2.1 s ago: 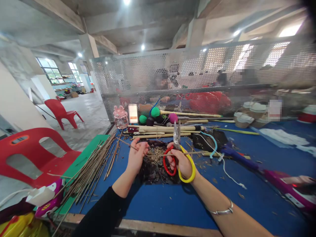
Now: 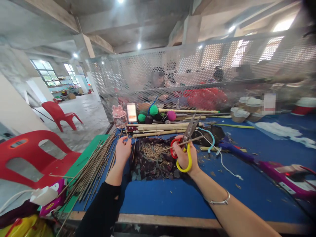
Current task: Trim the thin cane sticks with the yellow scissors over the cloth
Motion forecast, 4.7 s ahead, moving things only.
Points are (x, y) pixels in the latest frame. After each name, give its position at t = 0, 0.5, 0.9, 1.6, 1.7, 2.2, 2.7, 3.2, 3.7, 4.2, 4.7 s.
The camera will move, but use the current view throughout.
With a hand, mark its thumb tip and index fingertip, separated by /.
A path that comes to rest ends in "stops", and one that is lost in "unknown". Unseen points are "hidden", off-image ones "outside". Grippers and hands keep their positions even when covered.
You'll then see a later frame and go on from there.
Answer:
yellow and red scissors: (185, 147) (183, 150) (183, 152) (189, 147) (189, 148) (180, 156) (167, 155) (165, 157) stops
long thin cane stick: (183, 144) (178, 149) (178, 150) (184, 145) (183, 145) (173, 152) (148, 166) (160, 175) (164, 176) (164, 181) (161, 179)
short thin cane stick: (134, 149) (134, 145) (130, 146) (123, 148) stops
left hand: (130, 140)/(129, 139) (134, 150)/(133, 147) (130, 145)/(129, 142) (154, 133)/(154, 136) (147, 132)/(147, 136) (151, 145)/(154, 153) (150, 146)/(153, 146) (159, 153)/(161, 156) (161, 155)/(163, 161) (160, 155)/(161, 160) (160, 155)/(158, 160)
right hand: (174, 143)/(176, 139) (171, 148)/(172, 143) (172, 149)/(173, 143) (178, 144)/(179, 138) (178, 144)/(179, 138) (169, 152)/(169, 145) (161, 154)/(161, 147) (155, 162)/(157, 149) (156, 164)/(157, 153) (156, 160)/(159, 159) (156, 164)/(158, 151)

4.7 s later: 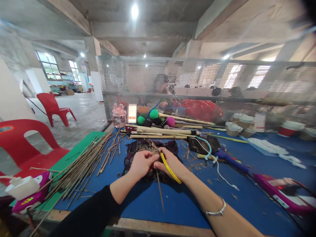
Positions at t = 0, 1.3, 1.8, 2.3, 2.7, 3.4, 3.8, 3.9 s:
right hand: (154, 165)/(157, 152) (153, 163)/(155, 155) (154, 160)/(154, 158) (153, 164)/(156, 156) (154, 162)/(155, 159) (154, 163)/(157, 154) (154, 160)/(155, 156) (154, 159)/(155, 157)

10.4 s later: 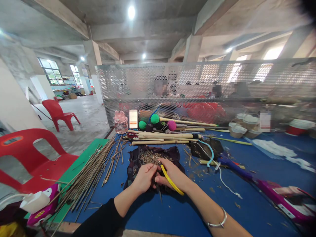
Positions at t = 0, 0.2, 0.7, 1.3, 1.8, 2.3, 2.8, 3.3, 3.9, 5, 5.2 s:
right hand: (156, 180)/(156, 161) (156, 179)/(157, 166) (155, 173)/(158, 167) (152, 179)/(155, 162) (153, 176)/(157, 160) (153, 176)/(156, 159) (154, 177)/(158, 167) (154, 175)/(157, 162) stops

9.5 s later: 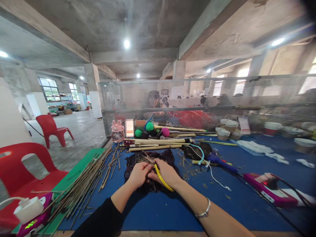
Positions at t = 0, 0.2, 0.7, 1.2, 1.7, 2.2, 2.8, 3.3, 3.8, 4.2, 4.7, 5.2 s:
long thin cane stick: (153, 180) (154, 180) (152, 180) (152, 179) (153, 177) (152, 175) (152, 175) (152, 175) (151, 173) stops
right hand: (149, 177)/(153, 164) (149, 177)/(153, 164) (150, 171)/(153, 167) (150, 173)/(153, 166) (149, 176)/(153, 165) (149, 173)/(153, 166) (149, 175)/(153, 166) (150, 173)/(152, 166) (150, 170)/(152, 167) (149, 177)/(152, 164) (151, 172)/(152, 167) (150, 177)/(153, 165)

